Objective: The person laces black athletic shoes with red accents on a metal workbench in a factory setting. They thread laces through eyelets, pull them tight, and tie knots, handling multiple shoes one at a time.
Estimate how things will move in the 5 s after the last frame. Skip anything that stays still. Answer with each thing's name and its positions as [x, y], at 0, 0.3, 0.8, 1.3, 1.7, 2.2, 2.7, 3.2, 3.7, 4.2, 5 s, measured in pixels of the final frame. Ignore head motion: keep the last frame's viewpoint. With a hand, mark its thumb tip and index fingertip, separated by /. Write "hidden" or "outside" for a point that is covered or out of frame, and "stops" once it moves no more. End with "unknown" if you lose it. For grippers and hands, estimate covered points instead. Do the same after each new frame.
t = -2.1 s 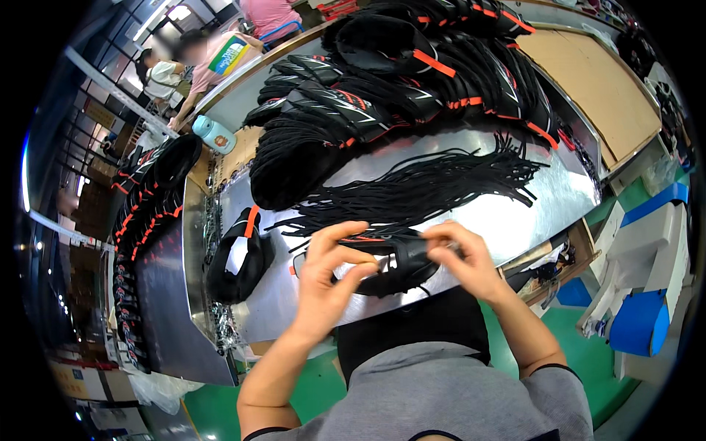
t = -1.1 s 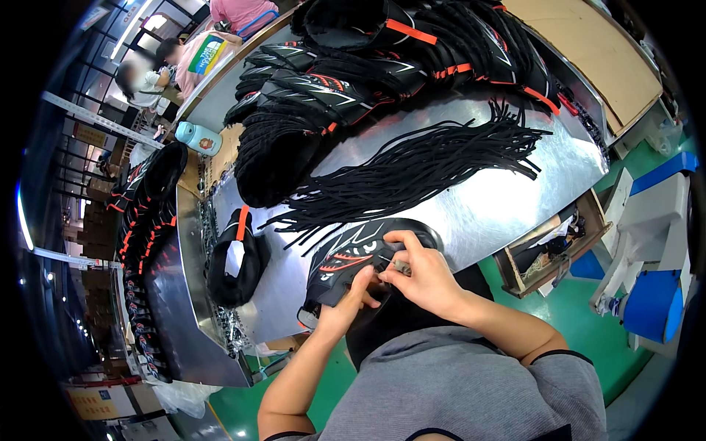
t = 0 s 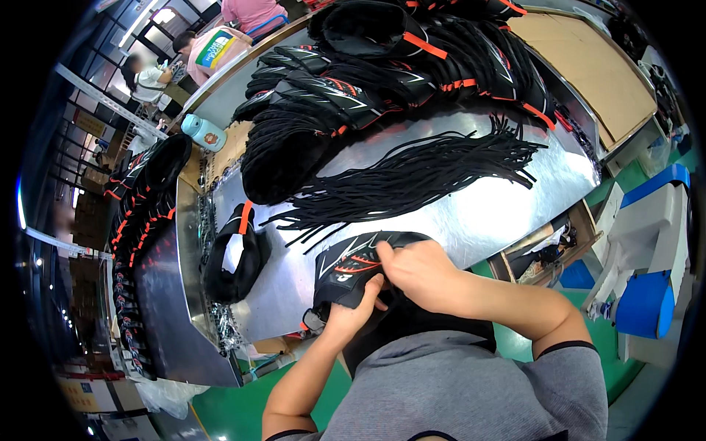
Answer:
black shoe upper with red accents: [355, 268] [353, 266] [356, 255] [351, 255] [354, 254] [350, 253] [358, 251] [358, 246] [360, 249] stops
black shoelace: hidden hidden [391, 274] [285, 249] [373, 249] [307, 237] [373, 249] [368, 254] [370, 256] [373, 253] [376, 257]
small metal lacing hook tool: hidden hidden [373, 217] [370, 212] [368, 211] [370, 209] [397, 251] [382, 272] [378, 270] [384, 272] hidden
left hand: [376, 278]/[380, 278] [372, 263]/[379, 268] [366, 252]/[360, 251] [182, 284]/[184, 294] [349, 280]/[343, 279] [116, 282]/[118, 284] [359, 275]/[354, 270] [359, 273]/[351, 267] [366, 276]/[359, 259] [362, 275]/[354, 259] [361, 278]/[357, 273]
right hand: [398, 275]/[391, 254] [387, 272]/[365, 236] [378, 227]/[376, 219] [377, 224]/[376, 214] [375, 220]/[378, 214] [375, 219]/[375, 210] [396, 254]/[394, 239] [383, 277]/[387, 264] [377, 273]/[383, 261] [390, 279]/[392, 268] [388, 278]/[394, 265]

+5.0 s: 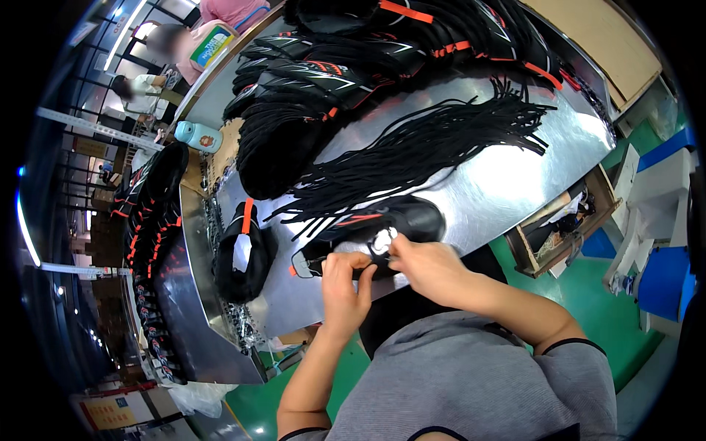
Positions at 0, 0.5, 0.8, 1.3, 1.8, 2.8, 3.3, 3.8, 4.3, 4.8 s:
black shoe upper with red accents: [370, 235] [366, 251] [368, 257] [367, 259] [364, 257] [366, 246] [385, 242] [386, 242] [374, 255] [376, 244]
black shoelace: [382, 243] [381, 264] [381, 263] [389, 263] [391, 270] [394, 257] [394, 251] [402, 247] [385, 253] [392, 250]
small metal lacing hook tool: hidden hidden [378, 243] [391, 229] [386, 241] hidden hidden hidden hidden [421, 263]
left hand: [369, 267]/[363, 263] [371, 283]/[373, 282] [375, 285]/[373, 283] [372, 261]/[358, 246] [380, 266]/[365, 256] [370, 264]/[365, 247] [364, 246]/[355, 228] [371, 242]/[350, 219] [300, 282]/[289, 261] [387, 273]/[378, 265]
right hand: [396, 264]/[402, 250] [384, 265]/[380, 255] [377, 242]/[367, 230] [374, 245]/[374, 241] [378, 256]/[380, 247] [389, 260]/[378, 236] [431, 233]/[425, 219] [411, 221]/[408, 206] [402, 215]/[398, 202] [418, 267]/[422, 257]

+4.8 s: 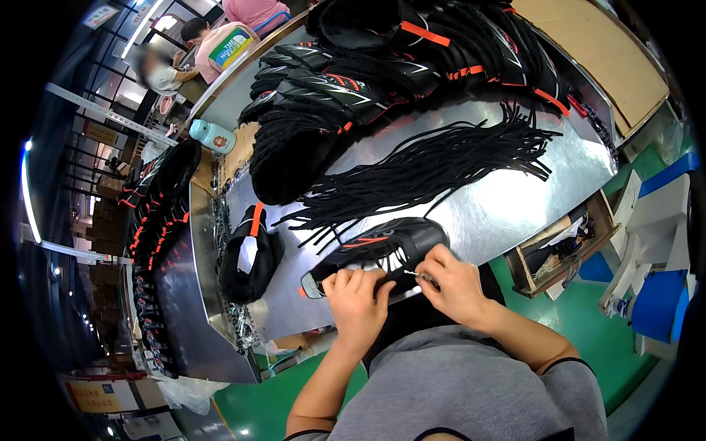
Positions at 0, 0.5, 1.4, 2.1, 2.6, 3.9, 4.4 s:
black shoe upper with red accents: [381, 256] [321, 227] [356, 264] [363, 259] [364, 260] [365, 271] [358, 279]
black shoelace: [395, 262] [328, 225] [371, 262] [379, 263] [376, 264] [363, 239] [378, 280]
small metal lacing hook tool: [422, 277] [399, 372] [391, 250] [402, 281] hidden hidden [384, 251]
left hand: [389, 284]/[381, 276] [335, 252]/[327, 249] [366, 282]/[361, 273] [371, 279]/[360, 278] [378, 285]/[370, 282] [370, 298]/[365, 294] [353, 271]/[343, 254]
right hand: [419, 280]/[423, 270] [408, 359]/[393, 349] [379, 255]/[377, 246] [399, 282]/[405, 268] [389, 279]/[397, 275] [372, 140]/[363, 132] [370, 272]/[366, 264]

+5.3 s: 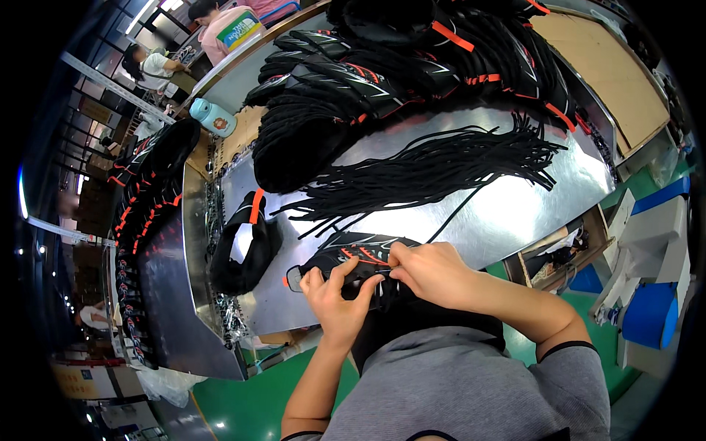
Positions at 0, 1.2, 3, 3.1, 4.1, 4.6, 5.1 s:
black shoe upper with red accents: [364, 268] [364, 262] [366, 260] [372, 252] [378, 249] stops
black shoelace: [386, 287] [384, 282] [377, 265] [380, 259] [387, 249] stops
small metal lacing hook tool: hidden hidden hidden hidden [416, 255] [410, 261] [404, 237]
left hand: [376, 278]/[354, 264] [368, 273]/[355, 262] [343, 248]/[351, 242] [336, 240]/[347, 236] [373, 279]/[369, 267] [384, 274]/[373, 266] [387, 281]/[384, 272]
right hand: [395, 274]/[400, 259] [395, 269]/[393, 249] [380, 271]/[372, 269] [388, 291]/[377, 292] [395, 265]/[396, 262] [401, 266]/[404, 256] [400, 274]/[406, 271]

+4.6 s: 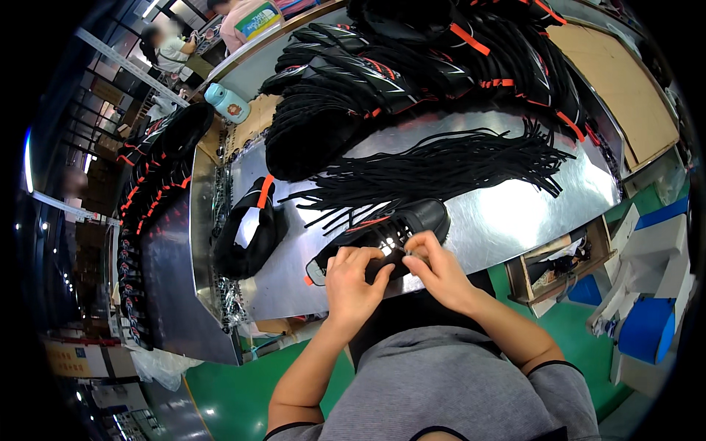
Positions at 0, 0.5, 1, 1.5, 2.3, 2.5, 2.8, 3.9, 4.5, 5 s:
black shoe upper with red accents: [383, 237] [384, 238] [391, 246] [387, 248] [379, 227] [283, 227] [195, 171] [227, 152] stops
black shoe upper with red accents: [248, 230] [248, 230] [248, 230] [248, 230] [248, 230] [248, 230] [248, 230] [281, 245] [336, 271] [327, 253]
black shoelace: [394, 239] [394, 242] [403, 244] [385, 251] hidden hidden hidden hidden hidden hidden
black shoelace: hidden hidden hidden hidden hidden hidden [351, 245] [431, 262] [373, 257] [362, 263]
small metal lacing hook tool: [415, 255] [410, 230] [405, 205] [392, 195] [442, 187] [419, 205] [377, 236] [440, 241] [378, 239] [376, 253]
left hand: [387, 267]/[378, 257] [390, 274]/[389, 263] [386, 277]/[387, 266] [347, 280]/[355, 278] [402, 248]/[395, 226] [352, 249]/[343, 225] [235, 158]/[224, 146] [247, 262]/[234, 240] [300, 302]/[289, 287] [330, 255]/[356, 251]
right hand: [405, 260]/[409, 250] [404, 267]/[410, 265] [411, 213]/[409, 207] [397, 206]/[400, 197] [444, 184]/[440, 177] [442, 181]/[442, 176] [364, 245]/[373, 232] [426, 247]/[422, 240] [362, 239]/[363, 241] [354, 258]/[356, 258]

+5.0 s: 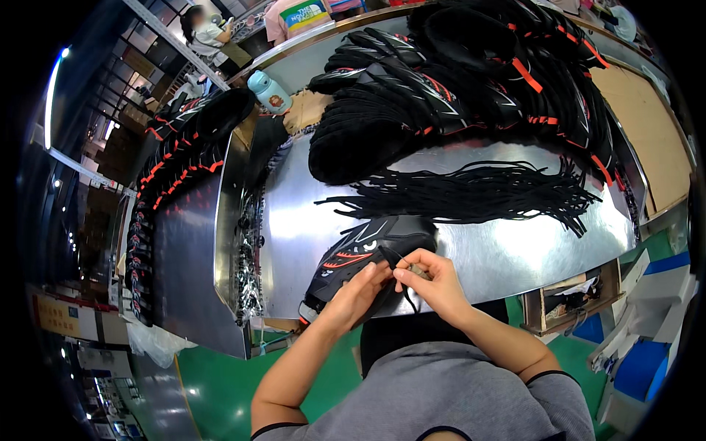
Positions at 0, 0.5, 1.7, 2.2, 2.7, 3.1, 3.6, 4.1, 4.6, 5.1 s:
black shoe upper with red accents: [364, 262] [363, 268] [375, 251] [344, 221] [373, 267] [373, 274] [377, 264] stops
black shoelace: [402, 278] [399, 288] [408, 292] [395, 277] [402, 283] [393, 230] [436, 236] stops
small metal lacing hook tool: [417, 270] [417, 287] [446, 217] [440, 242] [432, 270] [409, 239] hidden hidden hidden hidden
left hand: [369, 265]/[391, 264] [381, 273]/[384, 268] [386, 275]/[389, 264] [336, 262]/[331, 245] [371, 297]/[369, 285] [390, 278]/[377, 274] [388, 269]/[377, 270] [386, 274]/[380, 270] [384, 286]/[385, 272] [383, 288]/[384, 281]
right hand: [395, 272]/[396, 272] [400, 291]/[403, 279] [421, 231]/[430, 214] [404, 315]/[410, 313] [409, 275]/[409, 267] [390, 243]/[394, 232] [415, 277]/[417, 267] [408, 280]/[414, 273] [415, 292]/[413, 268] [396, 292]/[396, 272]

